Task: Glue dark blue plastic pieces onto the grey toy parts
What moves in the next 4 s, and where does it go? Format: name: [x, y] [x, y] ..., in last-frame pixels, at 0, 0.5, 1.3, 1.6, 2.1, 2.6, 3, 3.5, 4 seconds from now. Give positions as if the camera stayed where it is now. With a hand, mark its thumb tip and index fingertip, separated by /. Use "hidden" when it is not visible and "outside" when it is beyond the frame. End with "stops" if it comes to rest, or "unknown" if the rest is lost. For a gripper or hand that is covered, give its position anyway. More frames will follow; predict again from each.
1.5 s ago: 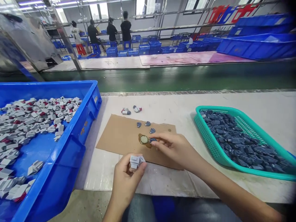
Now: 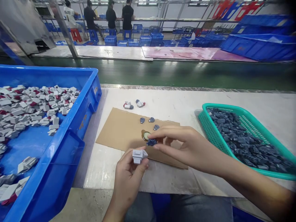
grey toy part: [139, 155] [134, 158] [139, 161] [138, 158] [137, 161] [160, 180] [165, 162] [161, 169] [160, 174]
dark blue plastic piece: [152, 142] [147, 153] [150, 158] [147, 155] [147, 161] [167, 194] [158, 168] [160, 176] [159, 179]
left hand: [146, 156]/[146, 147] [144, 159]/[144, 155] [149, 164]/[150, 164] [148, 160]/[149, 160] [139, 162]/[145, 150] [166, 187]/[173, 176] [155, 174]/[156, 161] [133, 156]/[148, 151] [151, 140]/[169, 139]
right hand: [157, 143]/[149, 139] [151, 156]/[145, 151] [155, 163]/[145, 164] [150, 160]/[142, 156] [155, 169]/[155, 187] [173, 184]/[172, 181] [174, 168]/[164, 156] [157, 158]/[159, 168] [157, 157]/[158, 168]

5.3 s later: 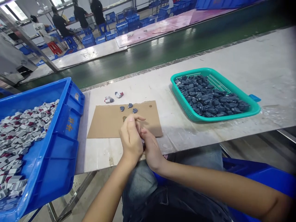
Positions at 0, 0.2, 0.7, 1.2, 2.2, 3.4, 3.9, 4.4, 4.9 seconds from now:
grey toy part: [141, 139] [142, 139] [145, 139] [144, 133] [158, 127] [158, 129] stops
dark blue plastic piece: [139, 143] [140, 143] [141, 139] [136, 127] [133, 133] [133, 135] [122, 122] [128, 120] [129, 121]
left hand: [131, 117]/[145, 120] [130, 112]/[146, 115] [136, 120]/[151, 121] [132, 114]/[146, 117] [66, 132]/[80, 119] [136, 137]/[133, 130] [124, 123]/[125, 117] [127, 120]/[131, 117] [128, 120]/[132, 120]
right hand: [141, 131]/[138, 136] [141, 130]/[137, 132] [141, 128]/[136, 132] [143, 125]/[142, 131] [153, 122]/[151, 128] [155, 121]/[152, 129] [156, 121]/[154, 129] [158, 121]/[153, 128] [159, 122]/[154, 129]

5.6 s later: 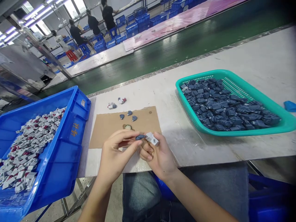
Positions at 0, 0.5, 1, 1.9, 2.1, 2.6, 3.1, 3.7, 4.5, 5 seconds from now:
grey toy part: [152, 139] [155, 142] [154, 142] hidden hidden [149, 142] hidden hidden hidden [146, 146]
dark blue plastic piece: [140, 137] [153, 143] hidden hidden hidden [146, 143] hidden hidden hidden [144, 148]
left hand: [140, 142]/[141, 134] [148, 144]/[157, 141] [147, 143]/[156, 142] [148, 147]/[157, 143] [149, 148]/[157, 144] [145, 131]/[151, 117] [168, 106]/[174, 102] [163, 107]/[169, 106] [182, 124]/[178, 110] [139, 113]/[165, 108]
right hand: [153, 131]/[148, 140] [153, 131]/[149, 143] [152, 131]/[149, 144] [149, 131]/[149, 142] [148, 131]/[148, 142] [146, 132]/[146, 144] [146, 133]/[147, 147] [148, 133]/[148, 144] [156, 134]/[153, 140] [147, 135]/[146, 144]

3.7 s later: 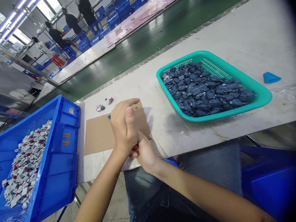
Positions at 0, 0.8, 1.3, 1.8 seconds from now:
grey toy part: hidden hidden [131, 144] [125, 153]
left hand: [129, 107]/[142, 102] [139, 124]/[150, 105] [101, 119]/[135, 106] [115, 151]/[121, 144]
right hand: [133, 131]/[134, 141] [138, 131]/[138, 137] [131, 133]/[132, 142] [122, 144]/[116, 161]

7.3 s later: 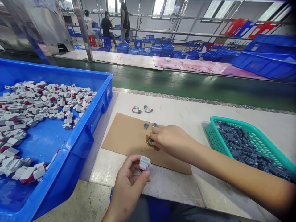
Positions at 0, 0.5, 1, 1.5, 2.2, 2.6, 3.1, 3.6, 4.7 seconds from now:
grey toy part: [145, 163] [145, 163] [145, 164] [142, 166] [144, 167] [147, 170] [148, 175] [148, 171] [148, 172]
dark blue plastic piece: [151, 141] [149, 140] [157, 141] [155, 161] [156, 164] [158, 169] [158, 173] [157, 169] [149, 161]
left hand: [149, 169]/[146, 159] [147, 167]/[141, 154] [148, 168]/[142, 158] [148, 169]/[140, 159] [150, 170]/[143, 160] [153, 174]/[145, 164] [154, 180]/[147, 169] [155, 176]/[146, 165] [144, 169]/[151, 165]
right hand: [156, 140]/[157, 143] [154, 140]/[156, 143] [158, 142]/[155, 141] [159, 165]/[155, 158] [163, 168]/[157, 164] [165, 170]/[160, 171] [162, 176]/[157, 177] [165, 177]/[153, 163] [146, 187]/[150, 154]

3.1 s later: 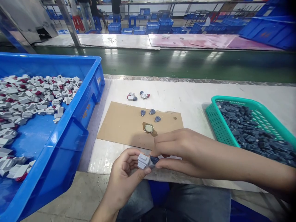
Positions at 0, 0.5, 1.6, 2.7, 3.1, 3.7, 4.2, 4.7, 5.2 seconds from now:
grey toy part: [145, 162] [145, 158] [144, 159] [167, 149] [176, 159] [186, 129] [181, 127] [179, 129] hidden
dark blue plastic piece: [154, 160] [154, 155] [145, 149] [163, 154] [169, 161] [180, 133] [177, 131] [175, 133] hidden
left hand: [151, 166]/[143, 156] [151, 162]/[142, 152] [140, 156]/[147, 152] [160, 161]/[163, 153] [166, 164]/[166, 158] [188, 173]/[189, 159] [184, 166]/[184, 154] [182, 166]/[183, 155] [184, 163]/[182, 154]
right hand: [158, 162]/[153, 163] [161, 163]/[149, 150] [142, 174]/[144, 141] [171, 149]/[164, 151] [171, 149]/[164, 157] [181, 121]/[180, 128] [172, 114]/[181, 127] [173, 117]/[177, 129] [172, 119]/[176, 129]

